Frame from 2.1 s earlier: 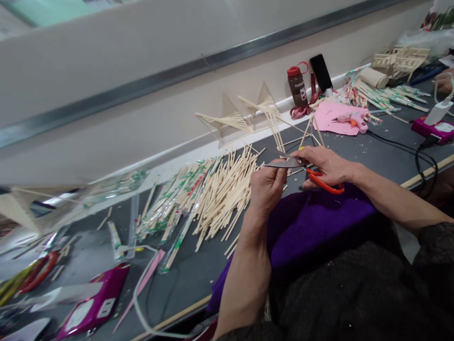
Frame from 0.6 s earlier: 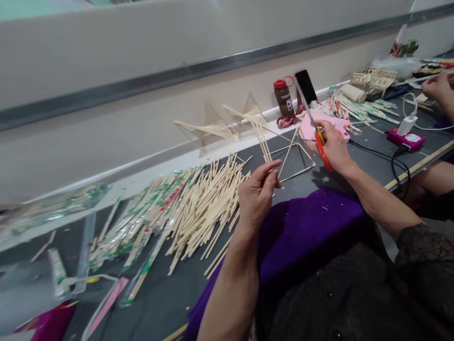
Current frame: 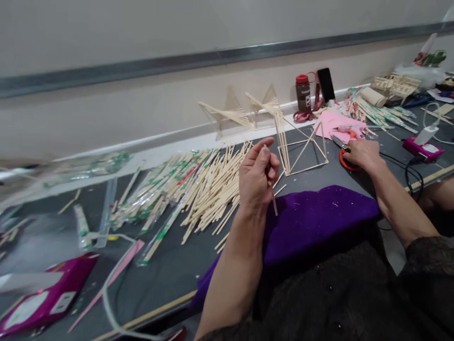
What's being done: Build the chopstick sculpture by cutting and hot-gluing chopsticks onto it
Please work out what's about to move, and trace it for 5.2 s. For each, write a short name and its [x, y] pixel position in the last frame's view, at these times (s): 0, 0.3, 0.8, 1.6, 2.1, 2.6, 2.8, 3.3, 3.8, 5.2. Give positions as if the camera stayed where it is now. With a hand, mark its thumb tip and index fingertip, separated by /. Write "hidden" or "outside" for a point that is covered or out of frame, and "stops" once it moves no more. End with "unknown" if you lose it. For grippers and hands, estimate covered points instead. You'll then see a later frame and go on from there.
single wooden chopstick: [272, 188] [269, 185] [270, 166] [274, 153] [297, 132] [297, 141] [299, 146] [298, 143] [296, 148] [293, 139]
pink hot glue gun: [350, 131] [350, 131] [350, 131] [350, 131] [350, 131] [346, 132] [349, 127] [361, 76] [319, 101] [294, 122]
left hand: [270, 146]/[273, 141] [249, 137]/[256, 132] [253, 115]/[263, 112] [272, 136]/[271, 136] [300, 106]/[298, 114] [303, 118]/[304, 124] [304, 123]/[306, 128] [305, 119]/[307, 129] [300, 130]/[307, 138] [293, 119]/[297, 127]
right hand: [346, 152]/[351, 149] [319, 164]/[318, 171] [278, 189]/[283, 193] [284, 185]/[291, 192] [308, 159]/[307, 167] [352, 140]/[356, 140] [354, 132]/[357, 136] [359, 89]/[357, 97] [318, 121]/[317, 118] [308, 141]/[300, 134]

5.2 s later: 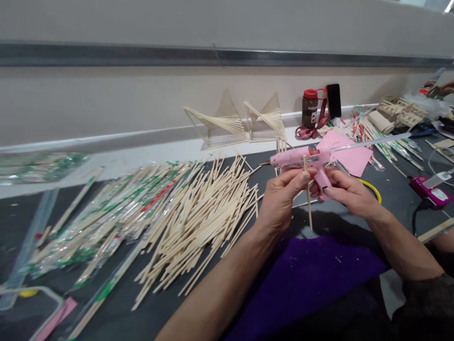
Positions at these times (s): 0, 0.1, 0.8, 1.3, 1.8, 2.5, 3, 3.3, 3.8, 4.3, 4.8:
single wooden chopstick: [308, 193] [308, 194] [307, 194] [296, 186] stops
pink hot glue gun: [306, 160] [307, 160] [353, 152] [349, 156] [344, 157] stops
left hand: [313, 172]/[313, 175] [313, 172]/[313, 176] [313, 174]/[319, 177] [302, 167]/[305, 173] stops
right hand: [323, 191]/[313, 176] [323, 191]/[314, 175] [345, 174]/[339, 173] [350, 173]/[340, 176] [347, 174]/[336, 180] [346, 174]/[341, 184] [346, 173]/[343, 184] [345, 175]/[345, 189] [344, 173]/[339, 183] stops

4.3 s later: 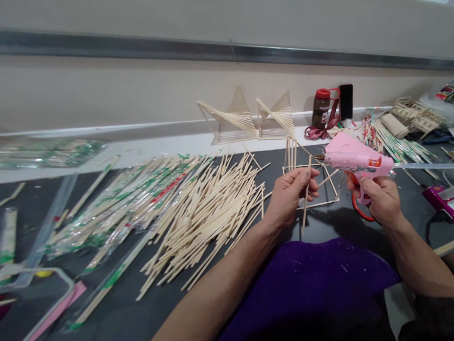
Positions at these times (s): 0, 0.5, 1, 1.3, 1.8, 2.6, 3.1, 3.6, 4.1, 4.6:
single wooden chopstick: [307, 190] [307, 191] [293, 187] [293, 186] [293, 184] [294, 184] [294, 183] [294, 185] [294, 186] [294, 172]
left hand: [313, 169]/[317, 176] [314, 169]/[318, 176] [310, 171]/[315, 176] [307, 174]/[313, 178] [306, 172]/[312, 177] [307, 175]/[313, 178] [307, 174]/[314, 178] [309, 173]/[314, 177] [309, 172]/[313, 177] [302, 162]/[302, 164]
right hand: [358, 180]/[350, 188] [359, 179]/[352, 187] [367, 175]/[361, 186] [368, 176]/[361, 188] [372, 177]/[365, 188] [370, 177]/[372, 193] [371, 176]/[370, 193] [368, 176]/[367, 193] [364, 178]/[360, 192] [365, 179]/[358, 191]

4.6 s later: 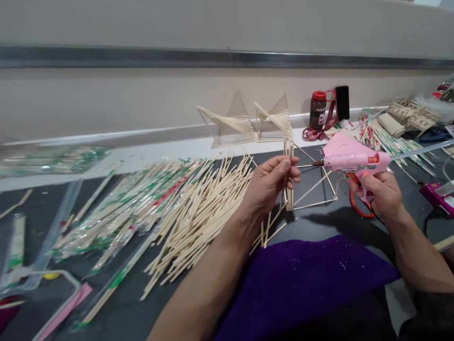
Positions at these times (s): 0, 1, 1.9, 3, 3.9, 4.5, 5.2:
single wooden chopstick: [289, 171] [259, 153] [259, 154] [259, 154] [259, 155] [256, 153] [264, 154]
pink hot glue gun: [358, 165] [346, 175] [347, 173] [345, 174] [345, 174] [353, 166] [391, 157]
left hand: [297, 161]/[298, 164] [238, 142]/[241, 131] [240, 140]/[241, 137] [240, 140]/[240, 134] [238, 142]/[242, 139] [238, 139]/[241, 137] [243, 145]/[253, 140]
right hand: [359, 176]/[353, 189] [347, 189]/[351, 204] [347, 185]/[354, 203] [345, 186]/[353, 203] [346, 186]/[351, 201] [357, 177]/[345, 186] [384, 192]/[379, 168]

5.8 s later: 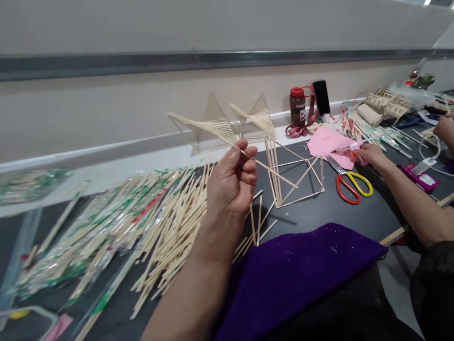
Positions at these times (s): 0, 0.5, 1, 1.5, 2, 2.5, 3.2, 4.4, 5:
single wooden chopstick: [258, 162] [267, 138] [278, 134] [288, 154] [284, 163] [283, 168] [284, 170] stops
left hand: [237, 142]/[242, 145] [260, 122]/[267, 127] [240, 117]/[250, 126] [277, 151]/[274, 158] [281, 158]/[279, 160] [285, 164]/[284, 170] [287, 169]/[285, 171] stops
right hand: [352, 153]/[357, 154] [290, 152]/[296, 154] [264, 128]/[274, 134] [273, 145]/[287, 142] [271, 154]/[283, 153] [277, 161]/[283, 160] stops

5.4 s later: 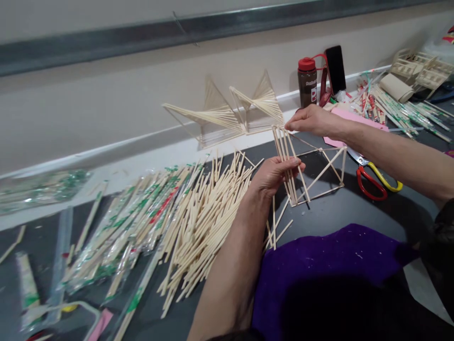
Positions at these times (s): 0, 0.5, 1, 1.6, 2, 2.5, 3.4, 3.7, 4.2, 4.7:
right hand: [289, 133]/[288, 136] [287, 131]/[290, 140] [285, 131]/[286, 138] [284, 130]/[286, 139] [284, 130]/[286, 139] [280, 129]/[287, 138] [282, 132]/[286, 139] [280, 130]/[284, 138] [282, 133]/[281, 135] [283, 132]/[283, 135]

